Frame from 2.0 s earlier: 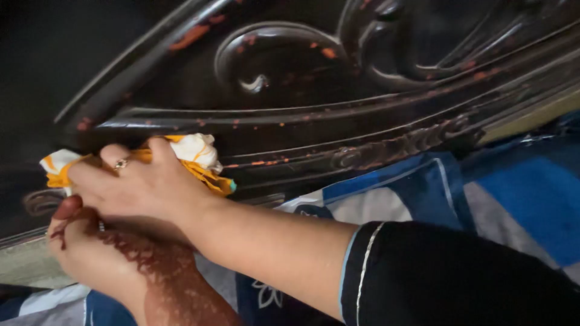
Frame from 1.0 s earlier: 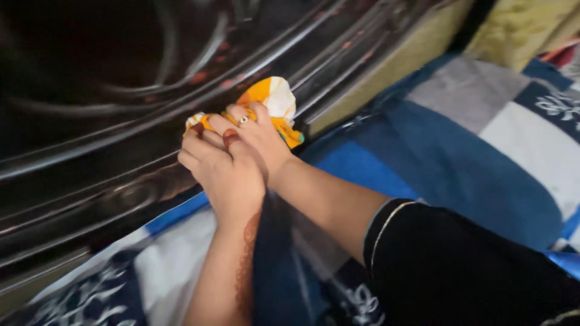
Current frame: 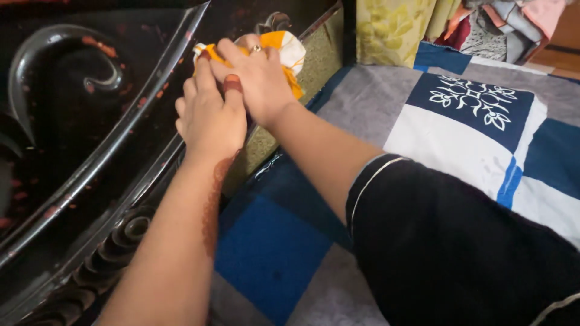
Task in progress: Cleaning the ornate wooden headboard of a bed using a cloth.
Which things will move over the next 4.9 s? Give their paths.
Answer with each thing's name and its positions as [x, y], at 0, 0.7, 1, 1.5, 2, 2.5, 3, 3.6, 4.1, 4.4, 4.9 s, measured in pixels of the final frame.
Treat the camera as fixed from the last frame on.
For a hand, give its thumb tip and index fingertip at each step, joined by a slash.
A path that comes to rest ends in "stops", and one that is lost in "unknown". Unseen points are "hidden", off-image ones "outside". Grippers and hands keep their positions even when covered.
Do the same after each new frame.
orange and white patterned cloth: [258, 56] [266, 63] [267, 74] [250, 177] [259, 56] [286, 47] [261, 82] [208, 164] [168, 205] [108, 239] [113, 140]
left hand: [235, 80]/[201, 54] [241, 98]/[238, 66] [233, 112]/[239, 76] [227, 124]/[236, 88] [226, 115]/[239, 80] [224, 113]/[239, 79] [204, 151]/[216, 124] [147, 217]/[148, 191] [118, 240]/[120, 210] [56, 272]/[51, 242] outside
right hand: [223, 83]/[207, 62] [269, 69]/[269, 28] [264, 86]/[277, 34] [249, 179]/[255, 138] [259, 85]/[260, 31] [289, 60]/[274, 19] [254, 105]/[241, 75] [194, 187]/[193, 176] [149, 226]/[149, 220] [93, 268]/[92, 260] [138, 162]/[109, 118]

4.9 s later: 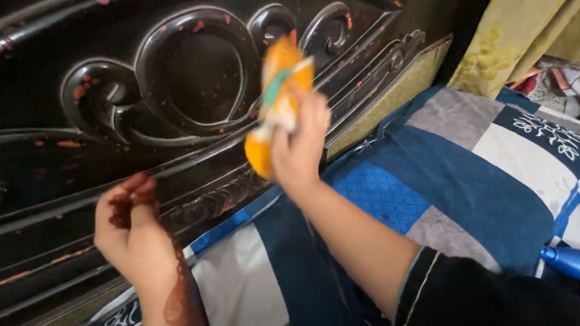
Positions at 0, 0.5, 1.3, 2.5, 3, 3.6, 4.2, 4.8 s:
orange and white patterned cloth: [279, 104] [98, 124] [106, 166] [18, 151] outside outside outside outside
left hand: [141, 192]/[140, 179] [29, 198]/[5, 191] outside outside outside outside outside outside
right hand: [285, 125]/[289, 86] [130, 171]/[65, 172] [114, 215]/[68, 218] [64, 180]/[8, 194] outside outside outside outside

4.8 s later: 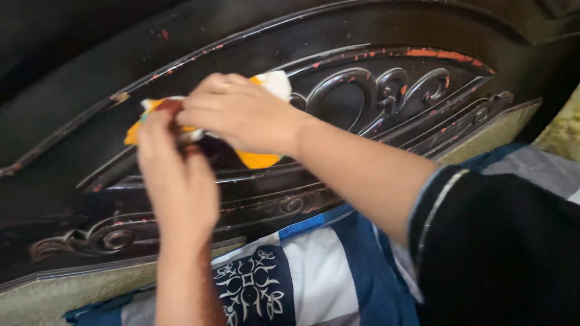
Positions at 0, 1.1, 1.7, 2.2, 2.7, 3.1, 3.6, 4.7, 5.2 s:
orange and white patterned cloth: [213, 116] [154, 182] [142, 179] [223, 184] [164, 187] [215, 188] [77, 219] outside [7, 288]
left hand: [188, 154]/[175, 105] [111, 213]/[69, 199] [101, 222]/[72, 201] [200, 202]/[193, 180] [120, 221]/[96, 205] [167, 212]/[158, 187] [105, 228]/[46, 226] outside outside
right hand: [208, 133]/[183, 124] [110, 222]/[80, 211] [105, 223]/[76, 214] [214, 204]/[199, 192] [118, 229]/[97, 220] [192, 213]/[167, 202] [101, 229]/[85, 200] [70, 236]/[16, 242] [67, 240]/[20, 241]

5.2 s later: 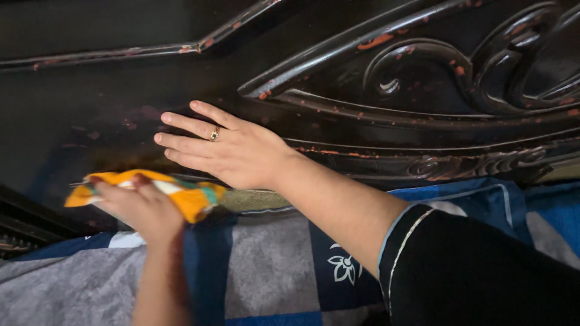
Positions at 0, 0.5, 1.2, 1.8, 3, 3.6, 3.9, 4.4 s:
orange and white patterned cloth: [150, 192] [146, 207] [192, 189] [109, 141] [109, 131] [192, 46] [188, 86] [195, 112]
left hand: [143, 175]/[95, 174] [144, 197]/[129, 197] [189, 175]/[142, 177] [112, 141]/[61, 132] [118, 126]/[48, 98] [121, 39]/[89, 24] outside [92, 19]/outside
right hand: [209, 160]/[171, 152] [208, 161]/[174, 150] [199, 174]/[169, 154] [211, 162]/[179, 147] [207, 164]/[185, 153] [243, 96]/[213, 72] [200, 110]/[185, 96] [235, 117]/[229, 107]

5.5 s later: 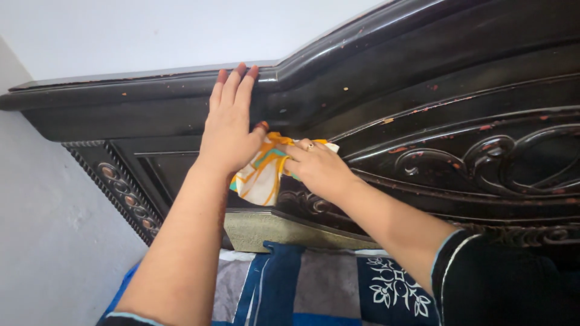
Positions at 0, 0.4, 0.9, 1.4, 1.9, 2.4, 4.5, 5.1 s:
orange and white patterned cloth: [270, 165] [211, 128] [112, 168] outside [64, 211] [18, 188] [55, 212] [16, 185]
left hand: [264, 126]/[255, 69] [232, 127]/[197, 117] [129, 168]/[74, 159] [22, 174]/outside [77, 219]/[40, 221] [14, 157]/outside [53, 200]/[25, 201] [26, 177]/outside
right hand: [293, 173]/[292, 167] [227, 135]/[221, 123] [153, 110]/[120, 78] [53, 113]/[20, 74] [3, 118]/outside outside outside outside

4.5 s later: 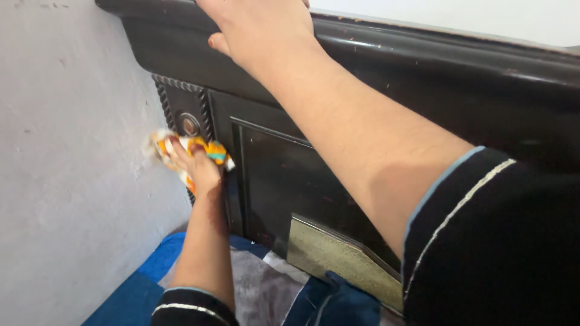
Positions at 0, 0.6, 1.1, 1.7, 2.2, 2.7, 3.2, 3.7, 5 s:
orange and white patterned cloth: [188, 154] [180, 117] [177, 64] [183, 71] outside outside [154, 21] [151, 31] [208, 9]
left hand: [193, 142]/[169, 134] [191, 112]/[159, 97] [196, 67]/[160, 43] [185, 62]/[153, 44] outside outside [185, 25]/[188, 17] [165, 15]/[181, 15] [239, 30]/[232, 4]
right hand: [212, 39]/outside [217, 44]/outside [221, 45]/outside [223, 44]/outside [223, 52]/outside [223, 45]/outside [217, 61]/[214, 15] [211, 71]/[221, 25] [259, 77]/[266, 17]

